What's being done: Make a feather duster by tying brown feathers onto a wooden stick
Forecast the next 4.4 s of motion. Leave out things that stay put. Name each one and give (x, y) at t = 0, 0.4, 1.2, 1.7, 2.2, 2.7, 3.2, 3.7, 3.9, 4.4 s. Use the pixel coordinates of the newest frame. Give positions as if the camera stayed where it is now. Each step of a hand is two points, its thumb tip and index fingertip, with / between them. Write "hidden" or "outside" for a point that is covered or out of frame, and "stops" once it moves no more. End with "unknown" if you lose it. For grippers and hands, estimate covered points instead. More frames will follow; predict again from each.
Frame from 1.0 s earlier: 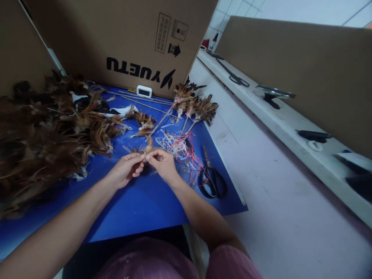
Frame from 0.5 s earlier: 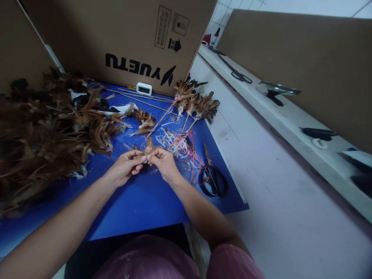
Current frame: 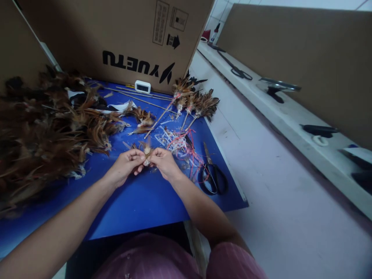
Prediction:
left hand: (148, 157)/(144, 158) (150, 161)/(147, 154) (147, 160)/(150, 146) (143, 153)/(140, 152) (150, 166)/(152, 165) (151, 164)/(149, 159) (151, 165)/(149, 159) (148, 159)/(149, 158) stops
right hand: (147, 159)/(152, 158) (149, 159)/(154, 159) (148, 161)/(152, 160) (146, 167)/(149, 166) (151, 162)/(153, 161) (151, 161)/(154, 160) stops

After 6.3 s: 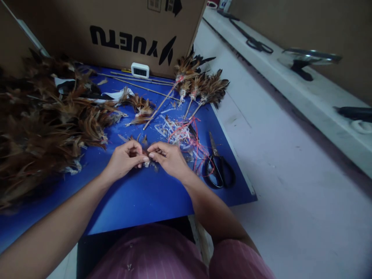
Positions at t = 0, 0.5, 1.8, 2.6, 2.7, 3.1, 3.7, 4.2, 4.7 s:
left hand: (150, 158)/(140, 155) (150, 160)/(140, 156) (148, 159)/(145, 159) (148, 160)/(146, 161) (147, 160)/(146, 161) (148, 163)/(148, 165) (149, 161)/(147, 161) (148, 156)/(143, 157) (146, 154)/(141, 156)

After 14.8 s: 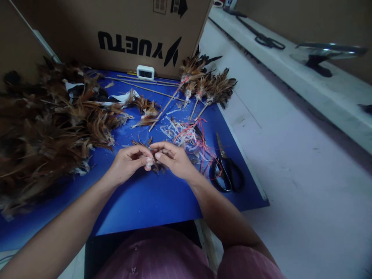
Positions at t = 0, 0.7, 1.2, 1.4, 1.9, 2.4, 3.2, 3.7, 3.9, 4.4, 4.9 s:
left hand: (154, 159)/(152, 159) (154, 158)/(151, 158) (153, 158)/(149, 158) (152, 159)/(147, 157) (152, 159)/(146, 156) (151, 156)/(146, 154) (151, 154)/(144, 151) (152, 154)/(143, 150) (152, 155)/(142, 149) (150, 153)/(139, 147) (146, 147)/(144, 144)
right hand: (155, 156)/(151, 149) (157, 155)/(156, 158) (155, 158)/(153, 161) (156, 159)/(152, 160) (155, 160)/(152, 157) (153, 156)/(154, 155) (153, 156)/(153, 157) (155, 154)/(157, 157) (158, 154)/(158, 155) stops

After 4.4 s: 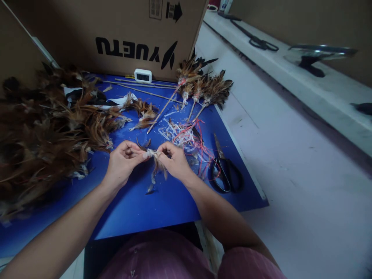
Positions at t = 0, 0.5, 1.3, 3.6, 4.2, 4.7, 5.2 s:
small brown feather bundle: (153, 159) (151, 159) (136, 146) hidden hidden hidden hidden
large pile of brown feathers: (51, 136) (51, 136) (51, 136) hidden (70, 132) (75, 131) (84, 130)
left hand: (148, 156)/(138, 150) (144, 149)/(142, 146) (127, 141)/(122, 146) unknown
right hand: (158, 154)/(159, 155) (157, 155)/(157, 157) (162, 149)/(161, 147) (155, 159)/(150, 159) stops

